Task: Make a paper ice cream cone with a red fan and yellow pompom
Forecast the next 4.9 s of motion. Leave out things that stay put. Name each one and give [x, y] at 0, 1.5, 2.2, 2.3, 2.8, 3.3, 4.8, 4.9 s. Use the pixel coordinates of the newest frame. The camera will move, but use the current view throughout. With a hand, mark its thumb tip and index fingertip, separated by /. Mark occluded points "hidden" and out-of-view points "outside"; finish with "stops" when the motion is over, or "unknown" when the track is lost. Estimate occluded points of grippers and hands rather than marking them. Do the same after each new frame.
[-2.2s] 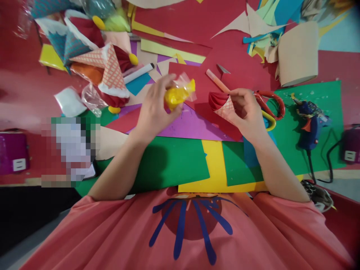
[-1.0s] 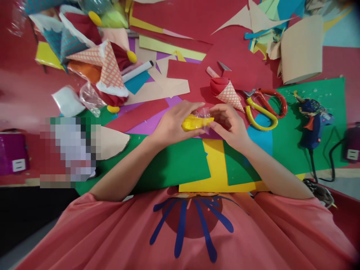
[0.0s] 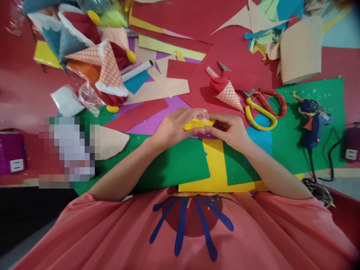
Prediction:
plastic bag of yellow clay: [196, 124] [196, 126] [154, 68] stops
yellow clay pompom: hidden [220, 123] [227, 117] [229, 118] [213, 124] [206, 128] [210, 120] [209, 122]
left hand: [204, 134]/[203, 112] [202, 129]/[202, 123] [169, 92]/[159, 69] [173, 94]/[161, 70] [212, 142]/[217, 114] [208, 131]/[212, 125] [209, 133]/[212, 116] [210, 134]/[212, 121]
right hand: [202, 129]/[198, 118] [207, 129]/[205, 118] [227, 109]/[225, 116] [229, 104]/[226, 118] [214, 111]/[202, 108] [214, 117]/[199, 114] [205, 126]/[209, 111] [204, 127]/[207, 119]

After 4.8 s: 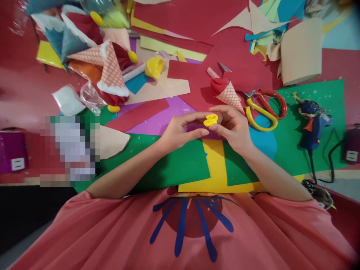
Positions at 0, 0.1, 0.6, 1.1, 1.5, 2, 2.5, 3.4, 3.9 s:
yellow clay pompom: [211, 120] [210, 122] [200, 111] [205, 125] [210, 119] [207, 124] [210, 116] [208, 113] [206, 119]
left hand: [209, 133]/[212, 116] [211, 135]/[212, 121] [198, 110]/[199, 110] [210, 123]/[204, 127] [208, 125]/[212, 119] [214, 130]/[207, 131] [194, 104]/[215, 108] [197, 119]/[215, 115] [173, 91]/[220, 121]
right hand: [206, 126]/[210, 112] [205, 127]/[208, 119] [229, 106]/[227, 100] [202, 129]/[205, 131] [206, 127]/[210, 106] [208, 128]/[201, 121] [213, 125]/[204, 114] [202, 138]/[200, 104] [199, 145]/[194, 106]

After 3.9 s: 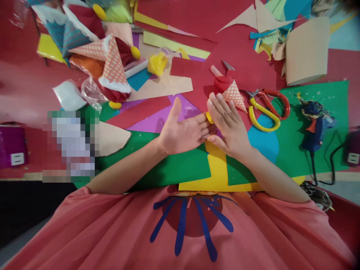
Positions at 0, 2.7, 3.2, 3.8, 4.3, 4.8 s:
yellow clay pompom: [209, 117] [196, 133] [212, 121] [212, 129] [196, 114] [191, 105]
left hand: [177, 88]/[223, 120] [190, 98]/[220, 114] [199, 101]/[218, 116] [214, 126]/[214, 126] [193, 98]/[199, 119] [191, 91]/[193, 108]
right hand: [202, 144]/[197, 104] [196, 150]/[185, 123] [211, 127]/[204, 110] [209, 134]/[204, 121] [229, 117]/[225, 104] [244, 99]/[238, 121]

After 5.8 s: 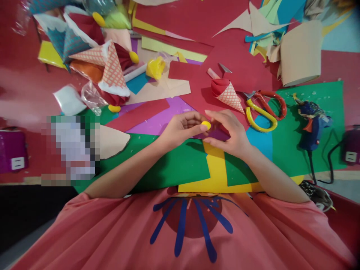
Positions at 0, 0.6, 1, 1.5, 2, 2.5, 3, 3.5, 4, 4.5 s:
paper ice cream cone with red fan: [227, 93] [227, 93] [226, 93] [220, 102] [213, 117] [206, 133] [204, 137] stops
yellow clay pompom: [206, 125] [181, 103] [189, 101] [189, 101] [190, 100] [190, 103] [194, 107] [196, 110] stops
left hand: [211, 126]/[206, 124] [170, 80]/[185, 107] [188, 92]/[191, 102] [192, 99]/[192, 96] [191, 100]/[184, 96] [195, 102]/[189, 97] [195, 104]/[196, 101] [198, 109]/[199, 104] [199, 109]/[200, 104] [195, 105]/[199, 102]
right hand: [204, 137]/[201, 116] [235, 101]/[234, 113] [221, 108]/[232, 80] [216, 113]/[220, 92] [213, 126]/[209, 103] [207, 143]/[200, 118] [202, 147]/[196, 123] [203, 146]/[197, 122] stops

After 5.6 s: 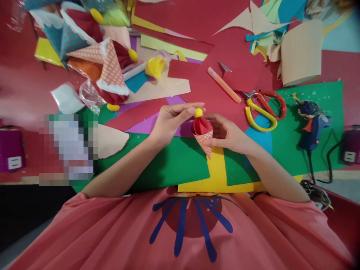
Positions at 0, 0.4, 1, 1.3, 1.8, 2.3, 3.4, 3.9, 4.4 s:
paper ice cream cone with red fan: [204, 136] [203, 136] [203, 135] [201, 140] [199, 145] [202, 140] stops
yellow clay pompom: [199, 113] [198, 113] [199, 112] [201, 117] [198, 122] [203, 116] [202, 118] [201, 118] [199, 117]
left hand: [197, 108]/[201, 104] [197, 108]/[202, 105] [189, 103]/[201, 98] [192, 108]/[207, 104] [195, 115]/[205, 118] [200, 115]/[207, 107] [201, 112]/[212, 112] [201, 114]/[208, 102] [195, 107]/[209, 105]
right hand: [204, 143]/[198, 120] [203, 143]/[197, 119] [204, 143]/[198, 119] [203, 150]/[194, 124] [204, 154]/[191, 127] [198, 151]/[193, 126] [198, 151]/[193, 132] [195, 151]/[194, 133] [199, 149]/[194, 125]

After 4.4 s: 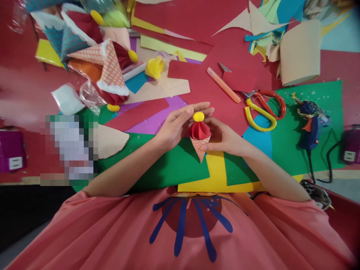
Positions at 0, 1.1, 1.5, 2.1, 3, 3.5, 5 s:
paper ice cream cone with red fan: [200, 139] [198, 143] [197, 146] [198, 142] [202, 138] [206, 126] [205, 108]
yellow clay pompom: [199, 117] [194, 120] [189, 126] [194, 119] [199, 112] [208, 100] [206, 81]
left hand: [195, 107]/[208, 105] [194, 108]/[198, 117] [195, 115]/[200, 117] [196, 108]/[201, 112] [195, 108]/[203, 100] [207, 125]/[201, 107] [200, 116]/[196, 104]
right hand: [199, 149]/[194, 125] [201, 154]/[192, 130] [198, 155]/[186, 132] [200, 151]/[192, 128] [202, 147]/[199, 125] [204, 134]/[205, 117] [211, 118]/[215, 108]

